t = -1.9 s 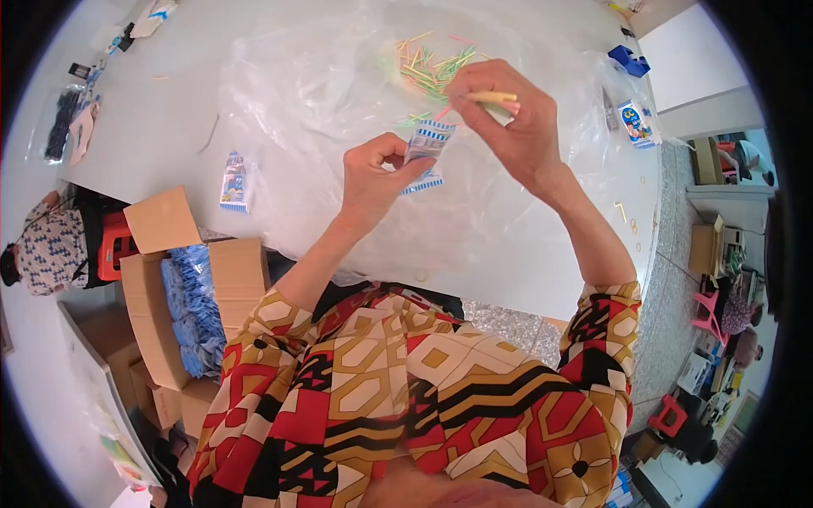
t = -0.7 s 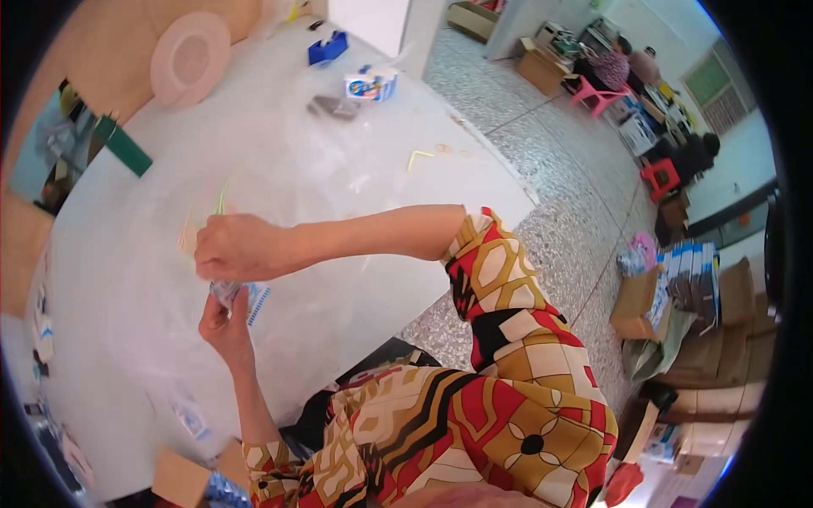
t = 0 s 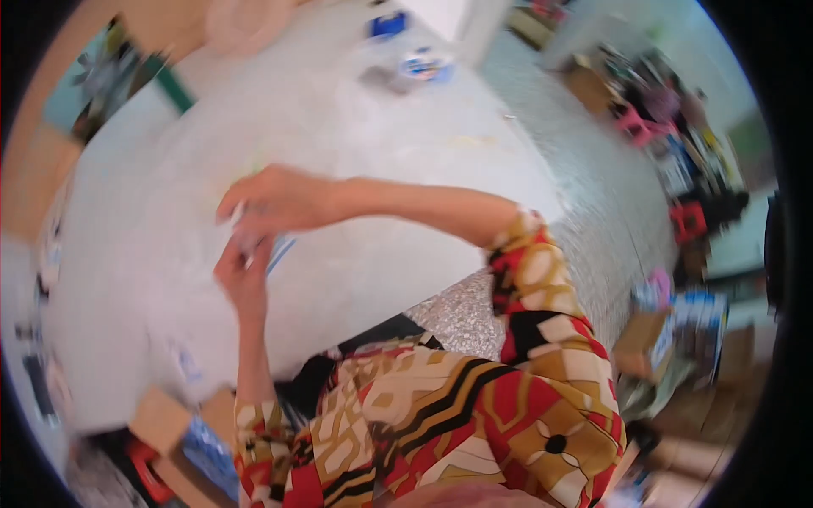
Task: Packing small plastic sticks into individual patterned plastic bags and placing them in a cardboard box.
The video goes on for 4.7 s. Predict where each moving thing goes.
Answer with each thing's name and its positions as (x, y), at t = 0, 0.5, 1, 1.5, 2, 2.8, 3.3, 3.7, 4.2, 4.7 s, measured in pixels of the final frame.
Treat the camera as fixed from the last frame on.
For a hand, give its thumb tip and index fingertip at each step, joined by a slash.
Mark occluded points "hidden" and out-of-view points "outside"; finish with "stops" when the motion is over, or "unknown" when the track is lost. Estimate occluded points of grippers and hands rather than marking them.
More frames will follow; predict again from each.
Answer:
blue and white patterned plastic bag: (264, 248) (244, 284) (251, 283) (260, 280) (264, 266) (267, 263) (259, 259) (258, 257) (257, 249) (241, 287)
bunch of yellow, pink and green sticks: hidden (230, 259) (238, 258) (248, 252) (256, 240) hidden hidden hidden hidden hidden
small bunch of yellow sticks: hidden hidden hidden hidden (228, 199) (241, 237) (240, 235) hidden hidden hidden
left hand: (263, 239)/(258, 231) (246, 288)/(241, 288) (253, 288)/(248, 290) (262, 283)/(257, 290) (268, 272)/(262, 279) (271, 267)/(266, 268) (263, 262)/(257, 253) (244, 262)/(245, 257) (247, 258)/(251, 252) (251, 297)/(245, 286)
right hand: (243, 234)/(230, 225) (284, 162)/(269, 159) (292, 158)/(284, 160) (298, 160)/(286, 160) (233, 212)/(228, 213) (250, 253)/(246, 253) (254, 215)/(234, 208) (264, 234)/(261, 233) (264, 220)/(260, 225) (280, 190)/(279, 190)

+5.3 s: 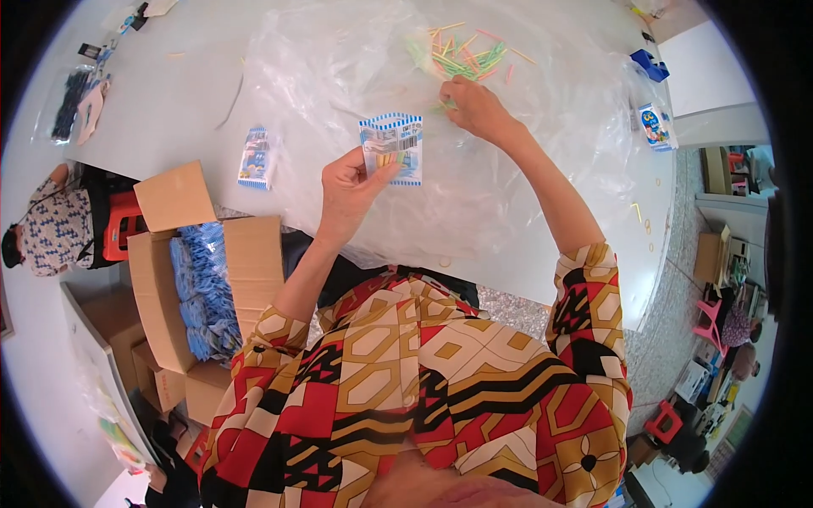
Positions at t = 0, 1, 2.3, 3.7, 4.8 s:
blue and white patterned plastic bag: (393, 150) (413, 162) (409, 169) (415, 167) (216, 168)
small bunch of green sticks: (447, 104) (445, 148) hidden hidden hidden
left hand: (393, 166)/(395, 151) (405, 177)/(404, 164) (398, 175)/(398, 163) (401, 179)/(404, 164) (207, 176)/(213, 169)
right hand: (451, 109)/(446, 97) (455, 153)/(444, 144) (440, 158)/(436, 149) (452, 152)/(445, 155) (458, 169)/(450, 162)

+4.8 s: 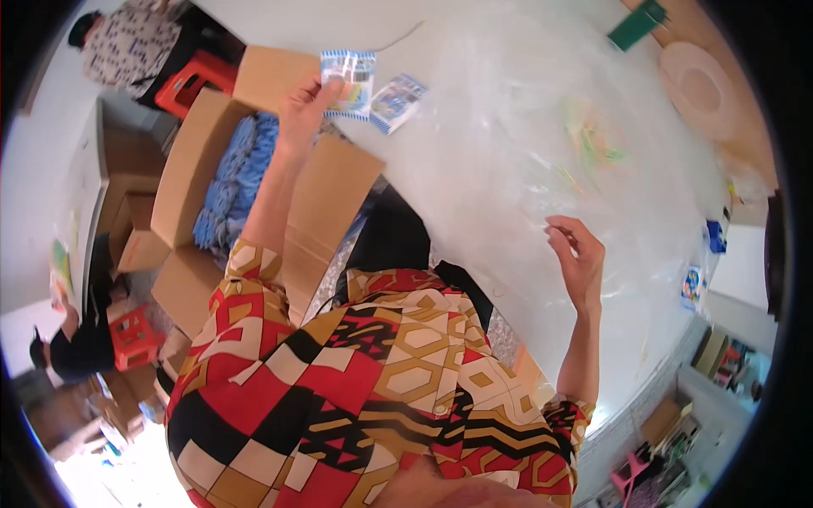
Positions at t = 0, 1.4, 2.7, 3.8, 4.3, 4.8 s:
blue and white patterned plastic bag: (398, 102) (398, 102) (416, 75) (514, 249) (524, 231) (525, 219)
left hand: (335, 84)/(343, 83) (301, 130)/(289, 107) (417, 71)/(412, 73) (521, 257)/(523, 247) (527, 233)/(514, 223) (522, 216)/(522, 209)
right hand: (553, 231)/(549, 221) (557, 231)/(554, 222) (551, 230)/(558, 209) (534, 250)/(550, 246) (552, 249)/(566, 233) (551, 233)/(552, 228)

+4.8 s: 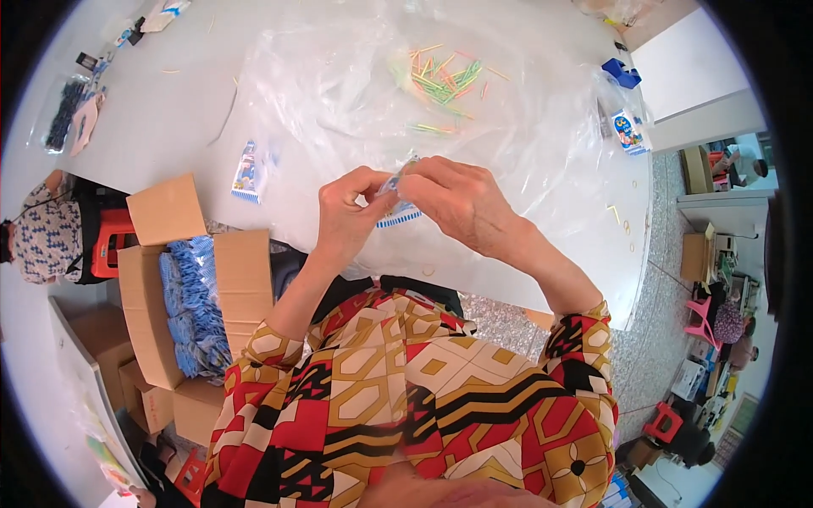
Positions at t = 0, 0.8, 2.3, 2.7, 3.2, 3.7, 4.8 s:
blue and white patterned plastic bag: (399, 197) (359, 190) (369, 206) (374, 205) (376, 206) (376, 208) (397, 195)
bunch of multicolored sticks: hidden hidden hidden hidden (400, 72) (428, 66) (467, 93)
left hand: (394, 196)/(388, 191) (360, 187)/(359, 173) (365, 203)/(368, 192) (367, 204)/(370, 193) (372, 206)/(373, 198) (375, 208)/(376, 200) (394, 201)/(393, 195)
right hand: (416, 194)/(410, 191) (398, 89)/(387, 74) (393, 88)/(400, 64) (400, 84)/(401, 67) (405, 74)/(403, 70) (428, 52)/(423, 51) (465, 62)/(449, 69)

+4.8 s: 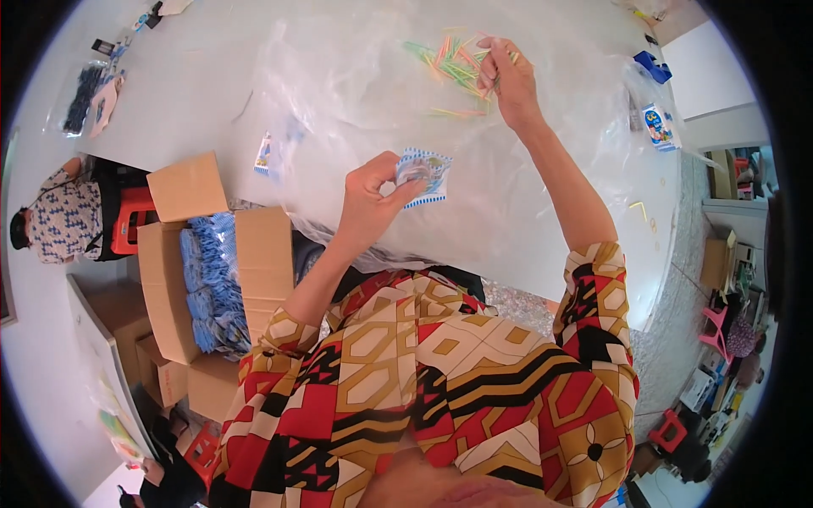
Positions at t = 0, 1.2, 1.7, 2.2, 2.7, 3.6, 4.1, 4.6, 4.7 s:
blue and white patterned plastic bag: (422, 177) (460, 167) (463, 170) (464, 166) (457, 160) (407, 139) (393, 143) (390, 157) (386, 159)
bunch of multicolored sticks: (495, 76) (496, 133) (500, 122) (497, 125) (486, 127) hidden hidden hidden hidden
left hand: (418, 184)/(417, 177) (453, 178)/(449, 173) (455, 183)/(451, 177) (456, 179)/(454, 172) (456, 168)/(453, 163) (408, 149)/(411, 140) (391, 150)/(392, 137) (387, 164)/(392, 153) (385, 167)/(390, 156)
right hand: (493, 44)/(476, 51) (487, 87)/(461, 110) (501, 77)/(472, 95) (501, 81)/(474, 97) (460, 110)/(439, 117) (477, 107)/(463, 90) (480, 136)/(470, 130) (505, 66)/(489, 51) (507, 63)/(488, 48)

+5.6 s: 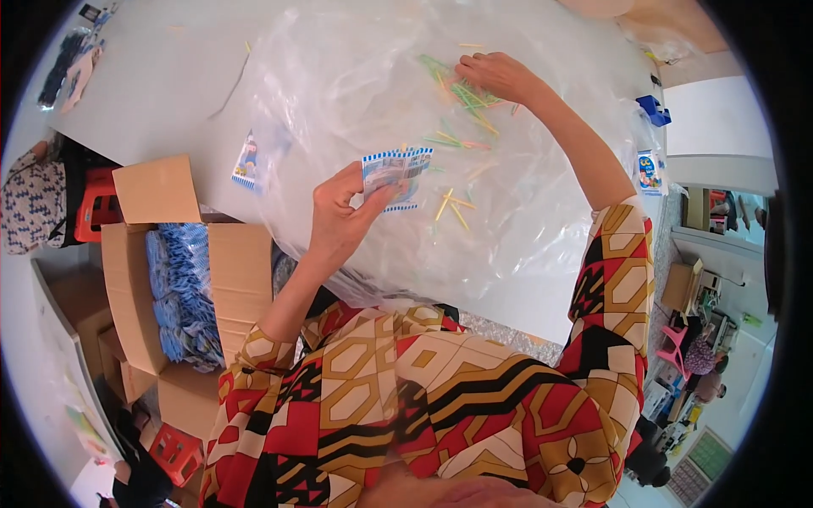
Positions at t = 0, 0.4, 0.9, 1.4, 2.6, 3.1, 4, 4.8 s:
blue and white patterned plastic bag: (395, 179) (397, 180) (414, 177) (432, 182) (447, 178) (449, 181) (453, 164) (452, 164)
bunch of pink sticks: hidden hidden (519, 99) (525, 126) (509, 143) (516, 140) (493, 140) (476, 148)
left hand: (390, 190)/(397, 175) (393, 190)/(400, 175) (407, 186)/(410, 177) (427, 186)/(416, 184) (448, 186)/(430, 188) (450, 194)/(436, 190) (451, 174)/(437, 171) (446, 170)/(435, 164)
right hand: (477, 74)/(465, 69) (486, 77)/(477, 72) (508, 103)/(512, 109) (509, 137)/(505, 141) (495, 157)/(492, 155) (498, 160)/(496, 158) (498, 144)/(482, 121) (478, 150)/(464, 136)

